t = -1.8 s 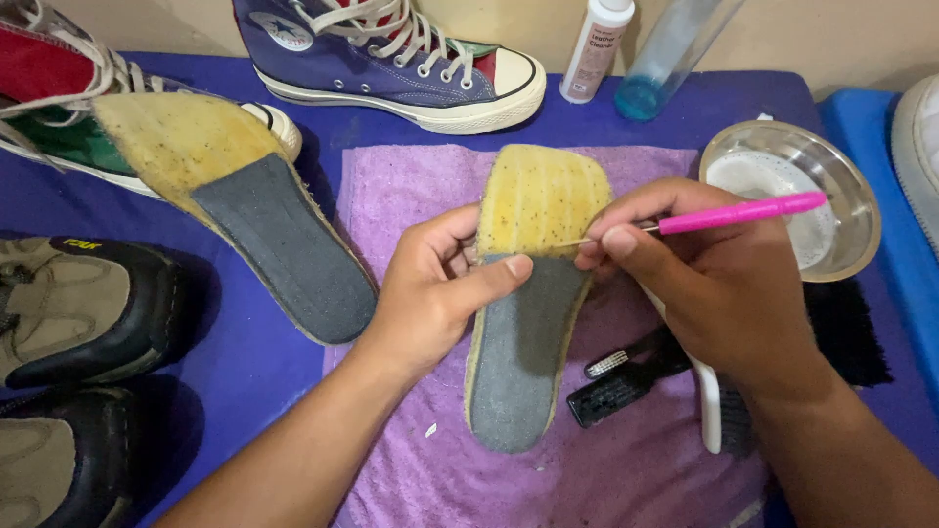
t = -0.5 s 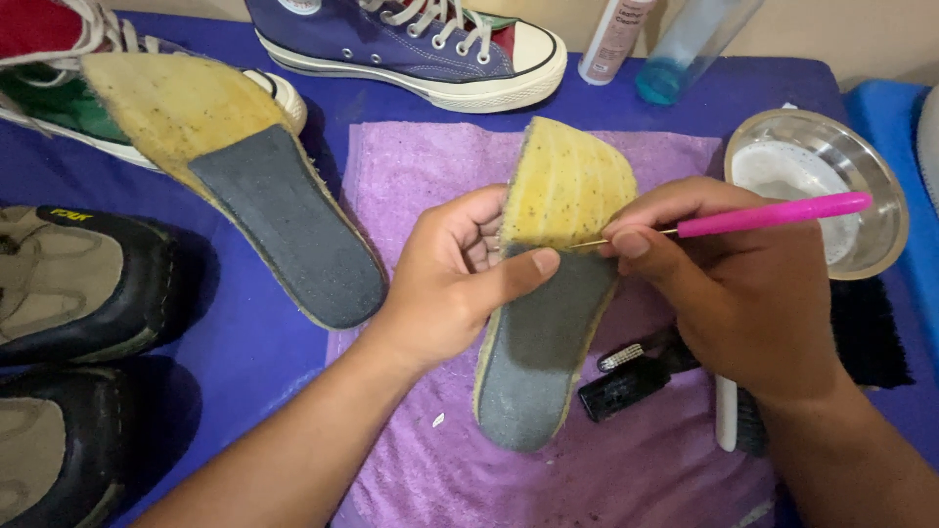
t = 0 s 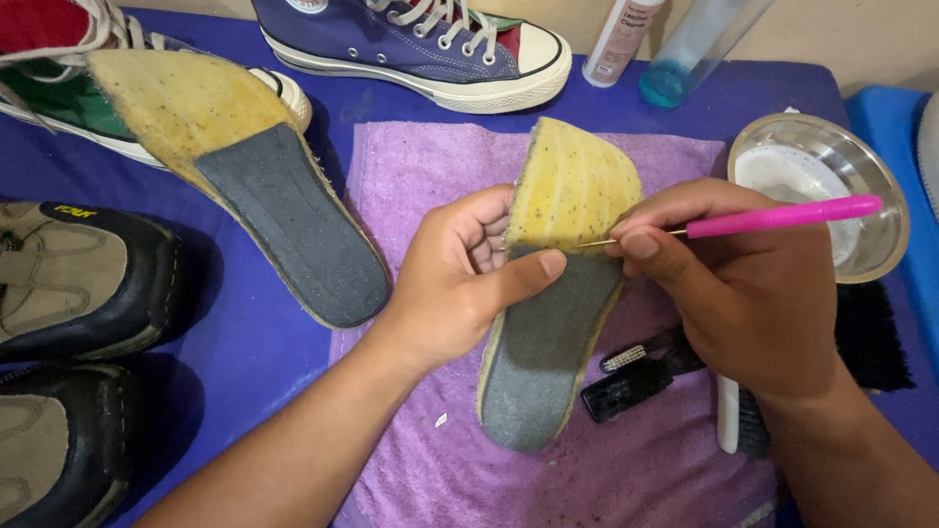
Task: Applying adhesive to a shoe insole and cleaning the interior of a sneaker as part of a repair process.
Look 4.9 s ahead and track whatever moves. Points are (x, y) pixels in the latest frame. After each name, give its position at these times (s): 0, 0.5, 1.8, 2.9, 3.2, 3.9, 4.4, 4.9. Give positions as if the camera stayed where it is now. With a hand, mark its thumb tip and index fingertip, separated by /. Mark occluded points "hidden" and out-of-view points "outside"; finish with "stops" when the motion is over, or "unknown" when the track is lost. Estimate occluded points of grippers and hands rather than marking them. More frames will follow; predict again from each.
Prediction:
yellow and gray insole: (555, 293) (554, 293) (539, 275) (545, 283) stops
pink-handled awl: (731, 224) (732, 224) (754, 143) (677, 178) stops
left hand: (561, 260)/(569, 216) (564, 261)/(568, 219) (542, 238)/(539, 184) (555, 253)/(553, 190) (557, 253)/(556, 198) (559, 250)/(553, 201) stops
right hand: (627, 225)/(623, 230) (627, 226)/(625, 231) (668, 118)/(636, 167) (626, 166)/(605, 207) (628, 166)/(612, 210) (626, 174)/(611, 209) stops

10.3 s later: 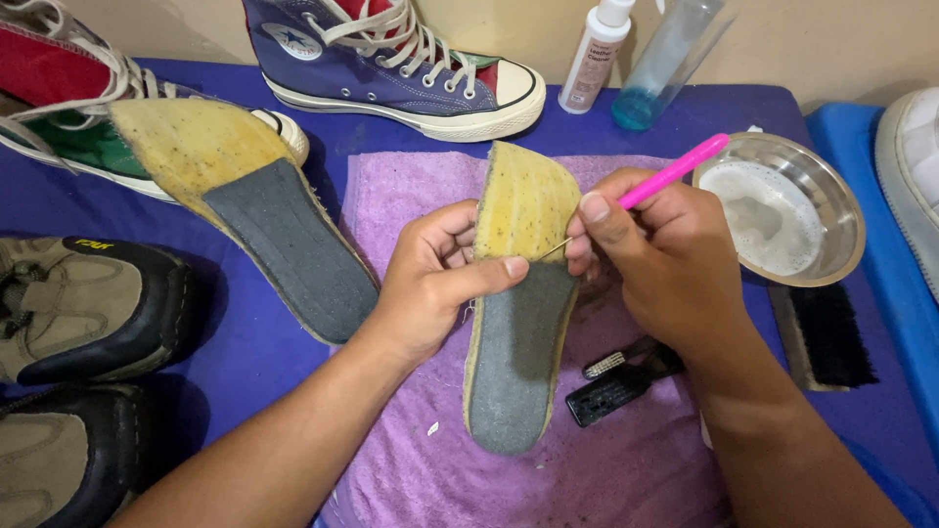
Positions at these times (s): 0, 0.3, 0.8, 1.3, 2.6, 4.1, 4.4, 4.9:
pink-handled awl: (635, 197) (635, 198) (637, 197) (636, 198) (645, 177) (593, 220) (592, 219) (602, 194)
left hand: (525, 271)/(525, 226) (524, 271)/(527, 224) (525, 269)/(524, 224) (524, 271)/(526, 225) (531, 271)/(530, 228) (534, 277)/(537, 240) (535, 276)/(534, 246) (533, 275)/(528, 247)
right hand: (585, 194)/(577, 231) (585, 197)/(575, 228) (585, 196)/(576, 229) (586, 196)/(575, 227) (612, 188)/(598, 257) (559, 255)/(564, 256) (553, 255)/(561, 251) (587, 234)/(569, 229)

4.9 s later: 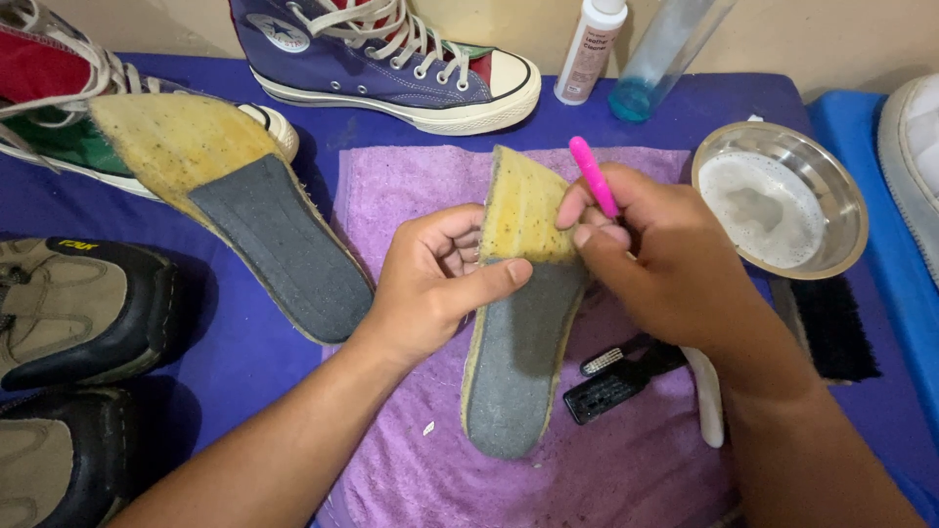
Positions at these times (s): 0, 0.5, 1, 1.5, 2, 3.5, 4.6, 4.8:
pink-handled awl: (599, 188) (609, 174) (696, 169) (655, 191) (651, 188) (648, 194) stops
right hand: (583, 229)/(565, 224) (583, 210)/(575, 214) (627, 171)/(614, 213) (584, 208)/(576, 233) (589, 202)/(576, 232) (580, 210)/(570, 243) stops

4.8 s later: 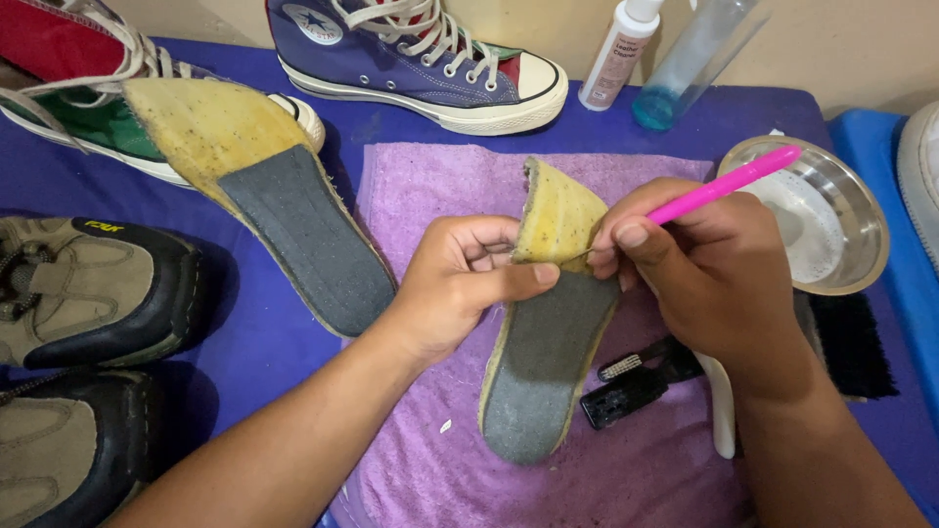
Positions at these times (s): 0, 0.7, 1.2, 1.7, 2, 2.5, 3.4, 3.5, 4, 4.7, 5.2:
pink-handled awl: (681, 205) (680, 205) (680, 205) (681, 205) (680, 205) (681, 204) (681, 203) (685, 202) (682, 206) (774, 148) (760, 157)
left hand: (554, 278)/(564, 246) (554, 278)/(560, 248) (555, 280)/(560, 251) (553, 280)/(554, 255) (552, 279)/(556, 252) (553, 280)/(558, 250) (554, 282)/(555, 256) (554, 282)/(556, 254) (553, 283)/(556, 254) (549, 274)/(558, 237) (526, 230)/(534, 248)
right hand: (622, 216)/(599, 251) (620, 216)/(598, 251) (621, 218)/(598, 253) (622, 214)/(599, 249) (617, 215)/(599, 252) (622, 216)/(598, 252) (622, 216)/(602, 255) (625, 214)/(604, 253) (620, 217)/(599, 251) (730, 156)/(685, 224) (706, 151)/(664, 201)

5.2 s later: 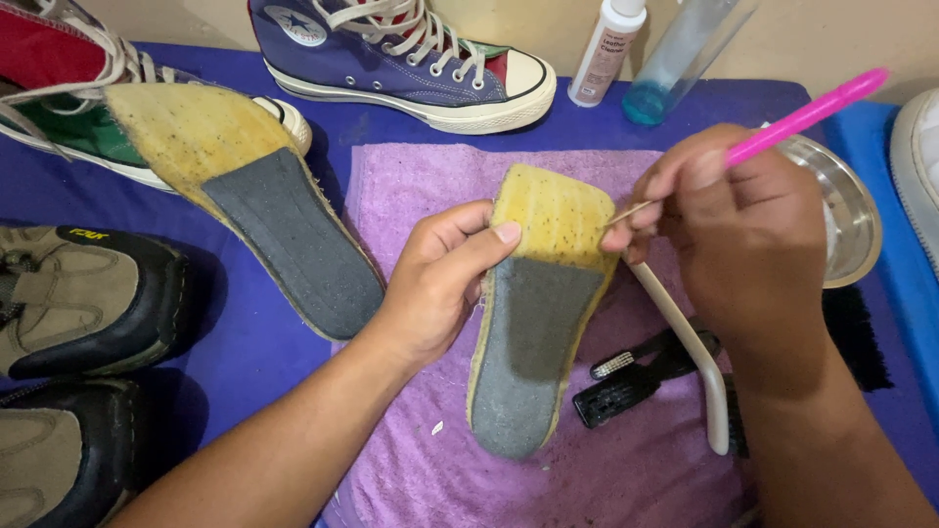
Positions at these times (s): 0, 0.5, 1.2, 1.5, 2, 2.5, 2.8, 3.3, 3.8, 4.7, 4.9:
pink-handled awl: (745, 150) (678, 242) (669, 234) (670, 233) (678, 236) (675, 236) (691, 219) (675, 208) (663, 194) (657, 201) (658, 201)
left hand: (514, 229)/(523, 246) (520, 264)/(540, 232) (526, 271)/(527, 252) (526, 271)/(527, 252) (529, 269)/(493, 223) (539, 249)/(542, 240) (510, 222)/(507, 231) (532, 260)/(509, 214) (531, 262)/(518, 225) stops
right hand: (691, 145)/(650, 196) (571, 248)/(584, 227) (568, 245)/(582, 247) (565, 246)/(583, 249) (575, 246)/(592, 243) (571, 245)/(588, 243) (590, 231)/(605, 227) (575, 235)/(581, 229) (568, 231)/(572, 234) (565, 236)/(564, 242) (565, 237)/(564, 238)

